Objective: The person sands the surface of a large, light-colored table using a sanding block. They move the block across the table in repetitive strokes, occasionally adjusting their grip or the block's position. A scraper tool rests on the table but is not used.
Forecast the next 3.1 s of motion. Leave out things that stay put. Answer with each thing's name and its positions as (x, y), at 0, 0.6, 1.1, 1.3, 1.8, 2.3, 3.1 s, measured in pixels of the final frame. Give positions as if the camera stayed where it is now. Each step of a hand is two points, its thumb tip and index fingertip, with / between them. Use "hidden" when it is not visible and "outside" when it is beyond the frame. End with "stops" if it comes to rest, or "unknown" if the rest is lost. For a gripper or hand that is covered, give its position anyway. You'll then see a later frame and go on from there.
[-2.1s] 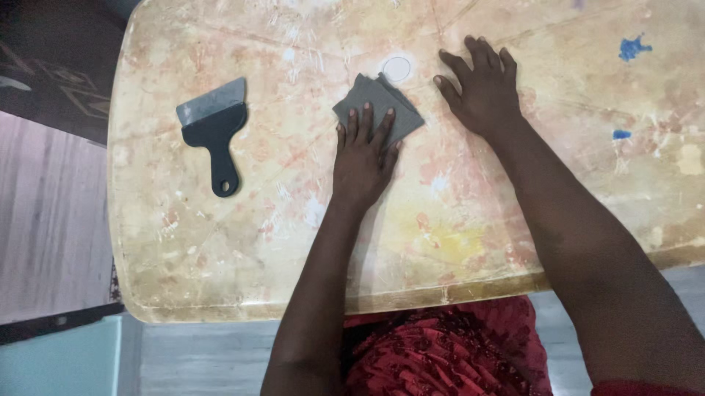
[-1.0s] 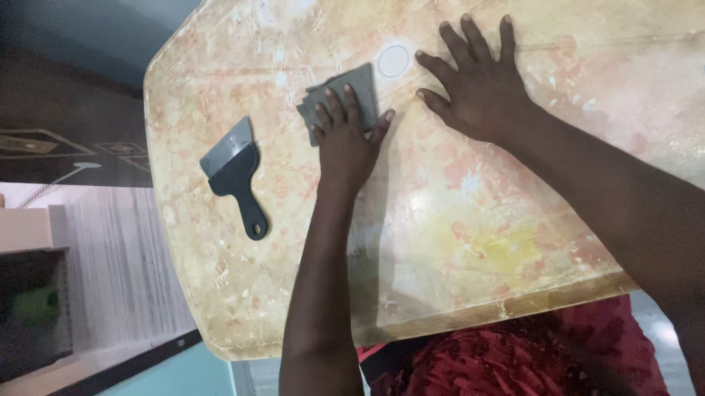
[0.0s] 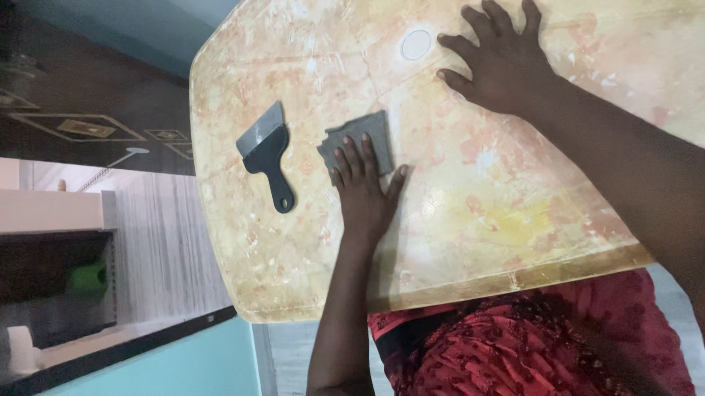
folded gray sandpaper: (357, 148) (365, 190) (320, 90) (313, 76) (334, 128) (408, 231) (359, 47)
left hand: (405, 170)/(362, 136) (430, 218)/(369, 178) (368, 92)/(321, 74) (358, 77)/(315, 59) (386, 143)/(338, 113) (476, 279)/(417, 217) (410, 44)/(366, 22)

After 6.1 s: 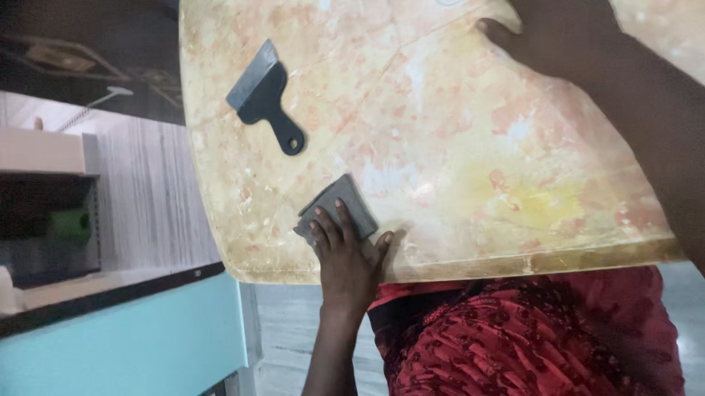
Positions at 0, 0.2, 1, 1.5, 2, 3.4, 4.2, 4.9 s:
folded gray sandpaper: (336, 216) (296, 206) (202, 126) (215, 134) (273, 188) (437, 55) (404, 69) (400, 94)
left hand: (391, 234)/(335, 199) (346, 214)/(295, 190) (231, 114)/(213, 108) (248, 122)/(213, 121) (323, 182)/(271, 173) (372, 85)/(371, 68) (371, 75)/(368, 67) (369, 73)/(349, 52)

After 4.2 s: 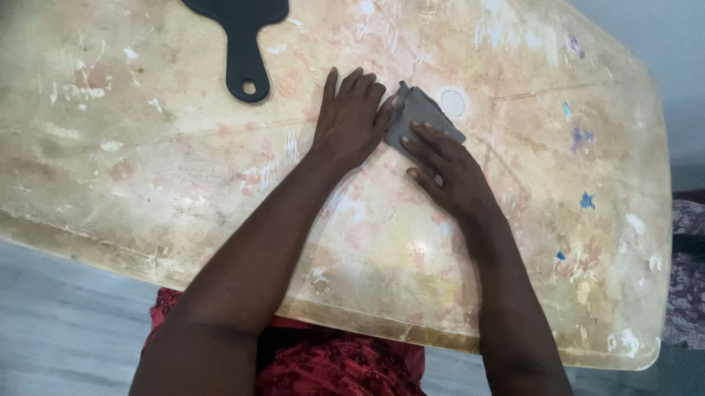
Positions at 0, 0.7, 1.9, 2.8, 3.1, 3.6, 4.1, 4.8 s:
folded gray sandpaper: (424, 123) (409, 139) (585, 141) (376, 148) (380, 134) (466, 134) (440, 129) (478, 146)
left hand: (391, 102)/(381, 90) (395, 100)/(383, 65) (397, 93)/(382, 58) (387, 134)/(383, 85) (384, 103)/(371, 64) (408, 100)/(412, 63) (382, 85)/(380, 68) (371, 99)/(371, 76)
right hand: (416, 170)/(415, 136) (405, 183)/(397, 148) (541, 130)/(564, 136) (473, 132)/(477, 113) (454, 138)/(458, 114) (481, 141)/(477, 132) (435, 166)/(428, 133) (430, 170)/(471, 142)

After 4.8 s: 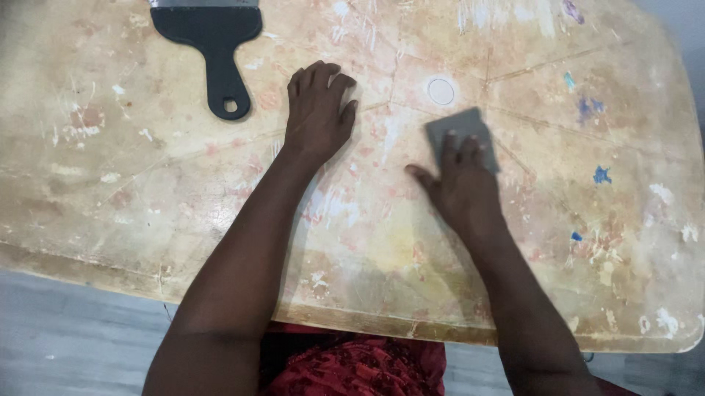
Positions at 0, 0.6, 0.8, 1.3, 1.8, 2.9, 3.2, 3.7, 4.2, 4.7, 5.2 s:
folded gray sandpaper: (462, 144) (550, 143) (473, 105) (527, 97) (403, 115) (558, 138) (293, 108) (310, 116) (380, 105) (433, 98) (371, 133)
left hand: (352, 106)/(350, 84) (352, 107)/(352, 86) (355, 104)/(353, 86) (354, 93)/(350, 84) (354, 91)/(351, 84) (355, 85)/(350, 68) (378, 114)/(374, 95) (342, 90)/(317, 92) (401, 167)/(401, 138) (359, 97)/(355, 92) (346, 81)/(339, 76)
right hand: (415, 170)/(456, 140) (514, 132)/(540, 132) (441, 148)/(454, 125) (519, 124)/(526, 115) (402, 171)/(400, 137) (489, 129)/(529, 113) (434, 145)/(442, 109) (443, 137)/(451, 110) (452, 133)/(456, 106) (446, 139)/(455, 111) (397, 180)/(395, 138)

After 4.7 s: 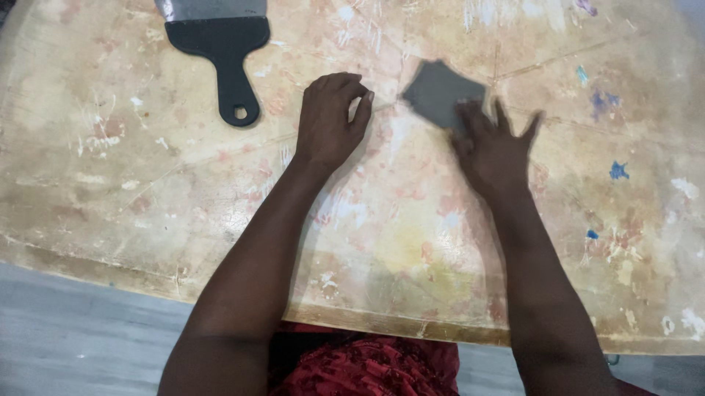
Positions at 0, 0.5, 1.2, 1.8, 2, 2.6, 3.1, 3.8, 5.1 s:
folded gray sandpaper: (443, 97) (380, 134) (380, 125) (502, 154) (493, 149) (445, 144) (440, 124) (498, 106) (398, 135)
left hand: (367, 99)/(363, 94) (353, 84)/(347, 79) (355, 82)/(346, 75) (358, 83)/(350, 76) (354, 82)/(348, 78) (356, 83)/(349, 80) (358, 83)/(351, 80) (357, 83)/(351, 82) (391, 115)/(386, 95)
right hand: (456, 137)/(466, 109) (407, 180)/(404, 138) (405, 177)/(402, 142) (440, 153)/(457, 155) (431, 159)/(435, 125) (459, 139)/(457, 116) (456, 136)/(467, 104) (490, 122)/(512, 98) (438, 150)/(438, 117)

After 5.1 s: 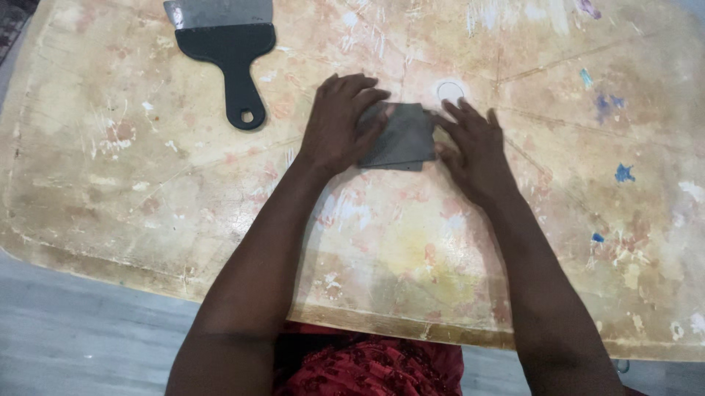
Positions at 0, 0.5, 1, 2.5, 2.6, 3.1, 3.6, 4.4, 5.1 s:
folded gray sandpaper: (397, 136) (329, 75) (405, 135) (527, 102) (576, 124) (403, 133) (447, 143) (405, 131) (544, 109)
left hand: (389, 117)/(384, 97) (365, 109)/(354, 73) (410, 167)/(414, 133) (381, 104)/(374, 103) (379, 104)/(373, 105) (367, 99)/(361, 103) (371, 102)/(365, 102) (371, 98)/(366, 98) (373, 101)/(369, 97)
right hand: (436, 151)/(437, 118) (469, 129)/(486, 103) (467, 127)/(484, 102) (493, 127)/(514, 109) (528, 123)/(557, 119) (416, 172)/(411, 146) (435, 160)/(440, 156) (413, 180)/(411, 145) (487, 127)/(507, 119)

